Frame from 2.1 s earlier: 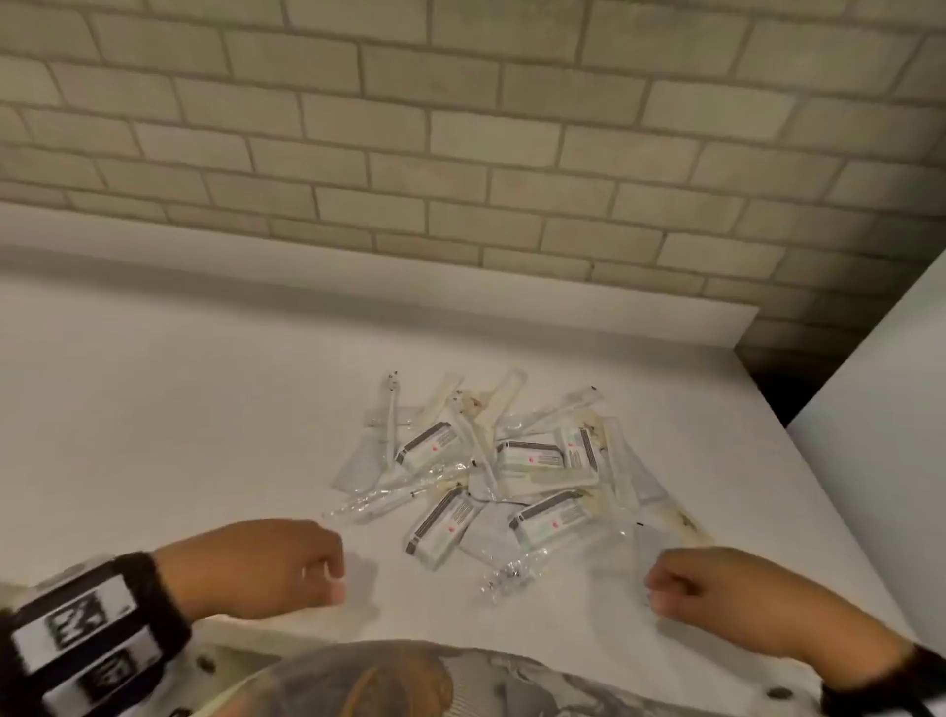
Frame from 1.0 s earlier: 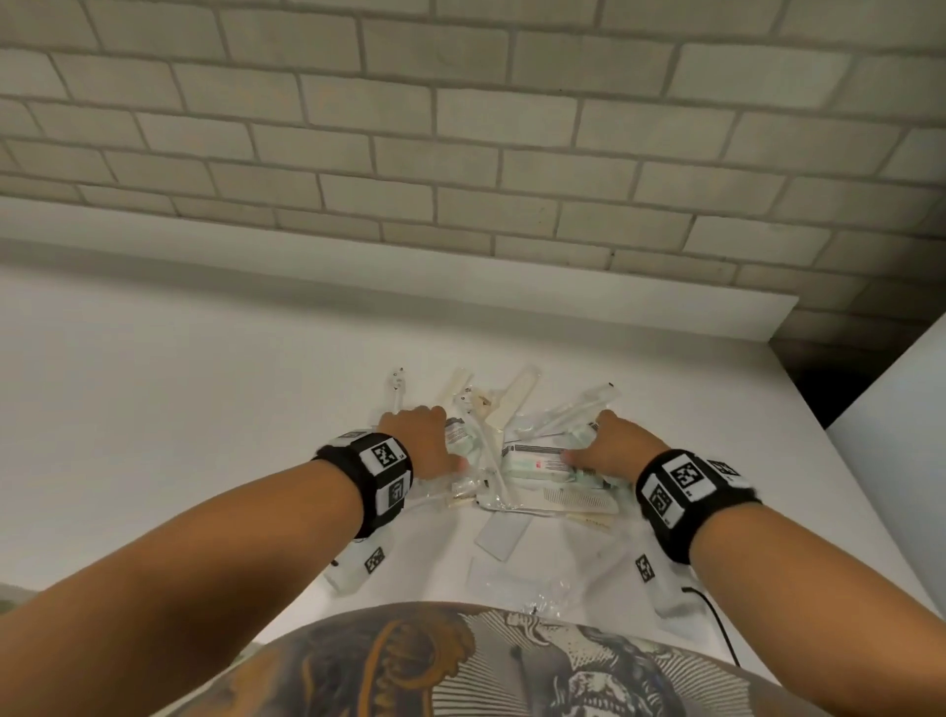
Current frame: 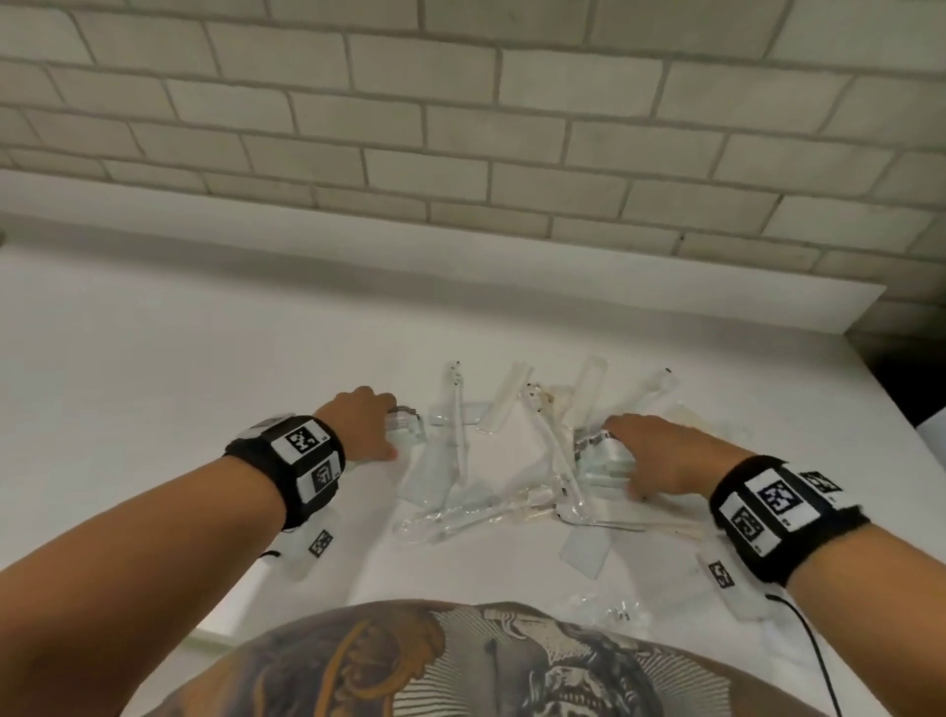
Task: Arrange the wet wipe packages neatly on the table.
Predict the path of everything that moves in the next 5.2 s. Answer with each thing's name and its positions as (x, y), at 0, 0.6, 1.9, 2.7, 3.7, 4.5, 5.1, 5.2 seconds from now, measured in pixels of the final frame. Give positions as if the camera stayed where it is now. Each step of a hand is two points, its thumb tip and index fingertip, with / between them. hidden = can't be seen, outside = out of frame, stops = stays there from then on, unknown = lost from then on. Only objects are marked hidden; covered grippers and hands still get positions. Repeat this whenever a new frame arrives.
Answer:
teal and white wet wipe pack: (405, 429) (329, 416) (338, 414) (347, 436) (356, 440) (352, 466) stops
teal and white wet wipe pack: (603, 458) (370, 484) (372, 434) (368, 402) (349, 405) (343, 413) stops
teal and white wet wipe pack: hidden hidden hidden hidden (456, 392) (413, 383) (387, 382) (382, 385)
left hand: (398, 452)/(391, 413) (322, 448)/(330, 400) (337, 418)/(340, 404) (329, 438)/(330, 406) (339, 442)/(351, 400) (344, 402)/(386, 405) (341, 440)/(342, 402) (332, 472)/(350, 401)
right hand: (634, 481)/(602, 440) (398, 480)/(377, 453) (364, 461)/(387, 429) (355, 393)/(378, 379) (447, 408)/(449, 363) (404, 391)/(406, 359) (406, 385)/(390, 362) (398, 389)/(383, 368)

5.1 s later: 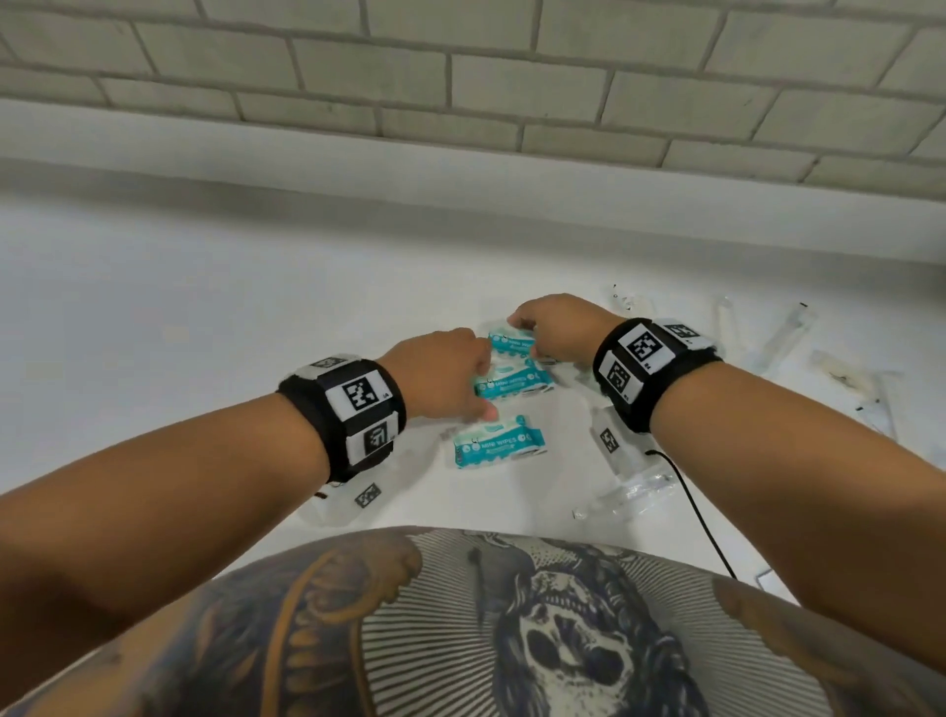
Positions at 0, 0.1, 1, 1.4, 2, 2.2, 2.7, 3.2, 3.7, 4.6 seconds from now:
teal and white wet wipe pack: (498, 442) (501, 441) (503, 445) (503, 442) (503, 442) (503, 442) (503, 442) (503, 442) (513, 443) (478, 293)
teal and white wet wipe pack: (514, 383) (512, 385) (520, 409) (521, 408) (521, 408) (521, 408) (521, 408) (521, 408) (522, 405) (486, 263)
teal and white wet wipe pack: (511, 344) (508, 348) (523, 375) (525, 375) (525, 375) (525, 375) (525, 375) (525, 375) (529, 377) (496, 253)
teal and white wet wipe pack: hidden hidden (611, 354) (526, 330) (524, 345) (526, 344) (525, 346) (525, 346) (514, 347) (488, 235)
teal and white wet wipe pack: hidden hidden (628, 391) (628, 391) (606, 374) (590, 384) (576, 349) (504, 320) (500, 321) (476, 212)
left hand: (499, 416)/(482, 371) (503, 454)/(492, 370) (519, 439)/(501, 376) (516, 439)/(500, 377) (534, 391)/(519, 344) (531, 396)/(517, 347) (530, 400)/(517, 345) (539, 409)/(515, 358) (499, 467)/(530, 354) (463, 297)/(498, 227)
right hand: (546, 347)/(515, 322) (539, 352)/(509, 329) (630, 394)/(625, 329) (532, 317)/(530, 311) (626, 412)/(615, 362) (595, 376)/(595, 374) (602, 369)/(593, 342) (536, 324)/(510, 318) (529, 326)/(502, 312) (502, 239)/(486, 215)

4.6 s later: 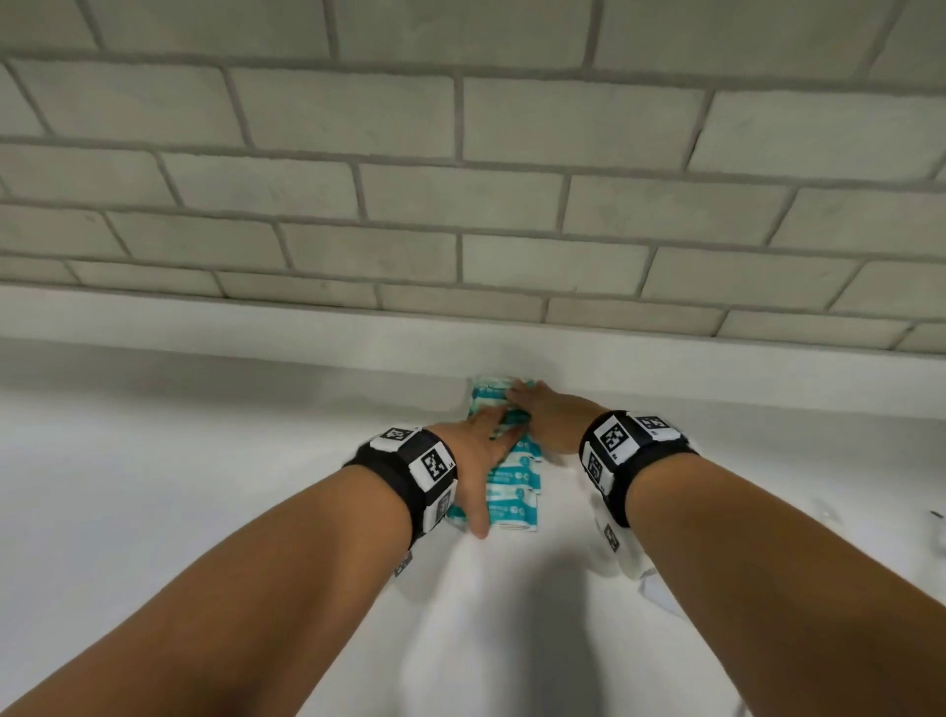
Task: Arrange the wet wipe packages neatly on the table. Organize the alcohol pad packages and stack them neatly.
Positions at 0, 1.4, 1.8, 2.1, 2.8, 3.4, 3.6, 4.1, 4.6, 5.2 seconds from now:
teal and white wet wipe pack: (522, 446) (504, 436) stops
left hand: (484, 531)/(523, 418) (445, 361)/(481, 404) (455, 369)/(515, 417) (441, 398)/(476, 427) (501, 512)/(488, 433) (593, 579)/(572, 508) outside outside outside outside
right hand: (527, 424)/(505, 389) (548, 397)/(521, 408) (549, 412)/(530, 416) (535, 547)/(541, 456) (513, 518)/(513, 437) (776, 596)/(747, 549) outside outside outside outside

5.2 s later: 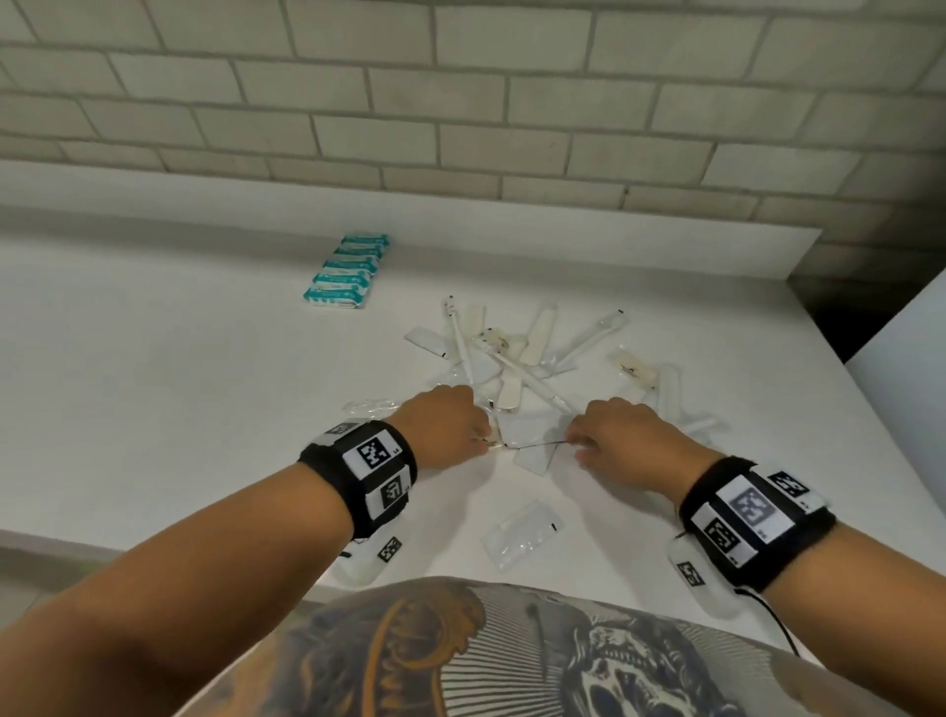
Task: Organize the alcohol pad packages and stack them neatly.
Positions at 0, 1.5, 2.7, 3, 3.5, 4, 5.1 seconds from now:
bunch of white alcohol pad packets: hidden (664, 407) (706, 359) (694, 383) (689, 388) (685, 420) (529, 330)
left hand: (488, 442)/(485, 437) (541, 312)/(527, 324) (549, 344)/(528, 328) (555, 354)/(529, 335) (570, 378)/(536, 355) (550, 335)/(537, 328) (489, 286)/(540, 310)
right hand: (575, 446)/(570, 448) (663, 432)/(671, 419) (712, 380)/(721, 362) (705, 396)/(709, 393) (702, 411)/(704, 384) (701, 442)/(679, 425) (534, 319)/(524, 312)

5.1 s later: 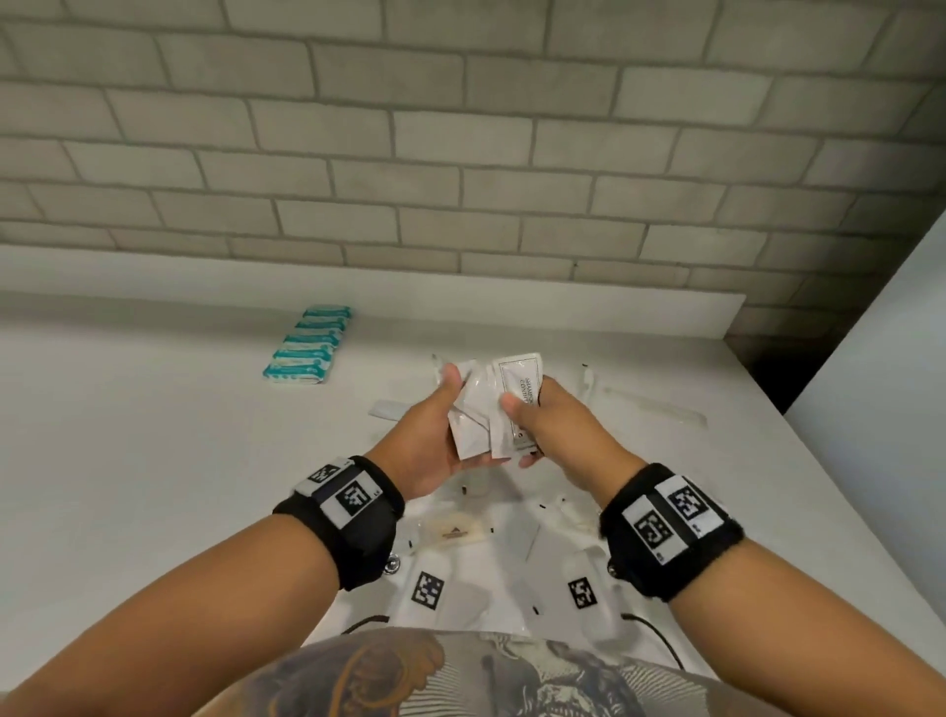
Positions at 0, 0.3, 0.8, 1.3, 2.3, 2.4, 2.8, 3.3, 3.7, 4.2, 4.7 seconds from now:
bunch of white alcohol pad packets: (497, 405) (435, 405) (359, 421) (341, 412) (295, 383) (307, 389) (296, 378) (297, 370) (347, 401) (331, 391) (328, 376)
left hand: (456, 365)/(506, 384) (432, 407)/(445, 392) (365, 412)/(380, 405) (336, 416)/(351, 399) (276, 375)/(281, 361) (270, 368)/(276, 353) (285, 361)/(301, 358) (268, 354)/(308, 380) (275, 381)/(279, 368) (259, 354)/(280, 372) (292, 400)/(290, 384)
right hand: (501, 394)/(491, 388) (445, 389)/(442, 397) (415, 433)/(369, 428) (357, 405)/(371, 396) (326, 404)/(318, 374) (340, 380)/(342, 373) (283, 404)/(306, 371) (290, 368)/(295, 349) (321, 383)/(326, 378) (303, 387)/(320, 360) (310, 365)/(314, 340)

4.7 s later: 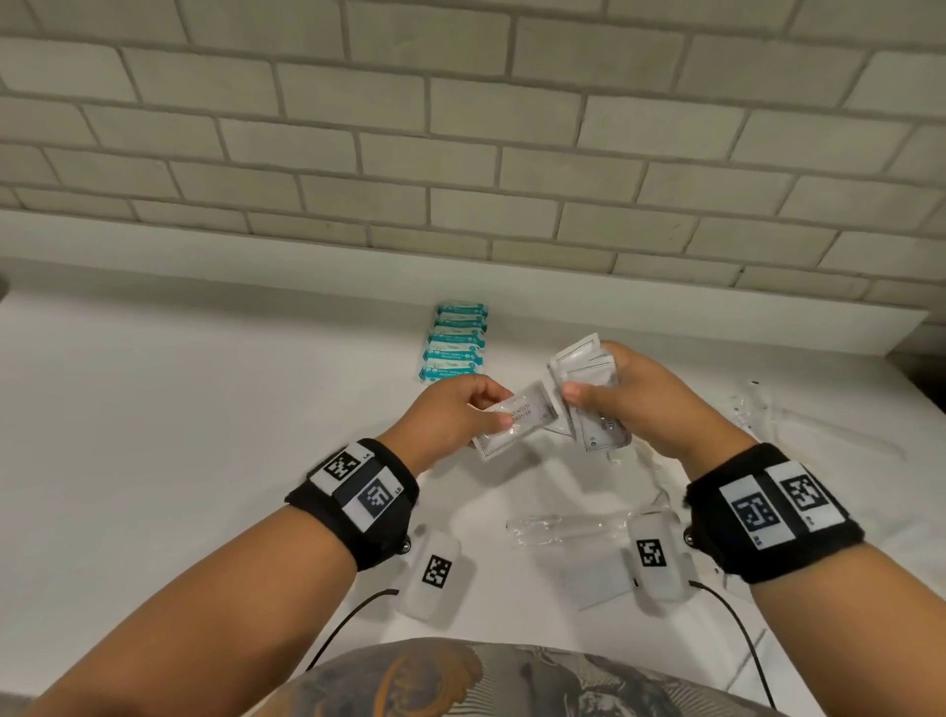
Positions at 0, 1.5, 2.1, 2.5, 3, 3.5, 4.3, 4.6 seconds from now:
bunch of white alcohol pad packets: (569, 399) (503, 413) (519, 402) (528, 428) (594, 437) (610, 396) (555, 376) (549, 364)
left hand: (514, 420)/(515, 404) (527, 374)/(535, 364) (541, 422)/(560, 393) (550, 415)/(560, 394) (602, 385)/(631, 393) (608, 357)/(627, 340) (541, 355)/(527, 368) (531, 350)/(512, 335)
right hand: (560, 389)/(558, 360) (501, 493)/(504, 329) (504, 462)/(508, 307) (513, 482)/(509, 328) (578, 497)/(584, 340) (626, 400)/(609, 418) (567, 371)/(575, 370) (558, 359)/(569, 353)

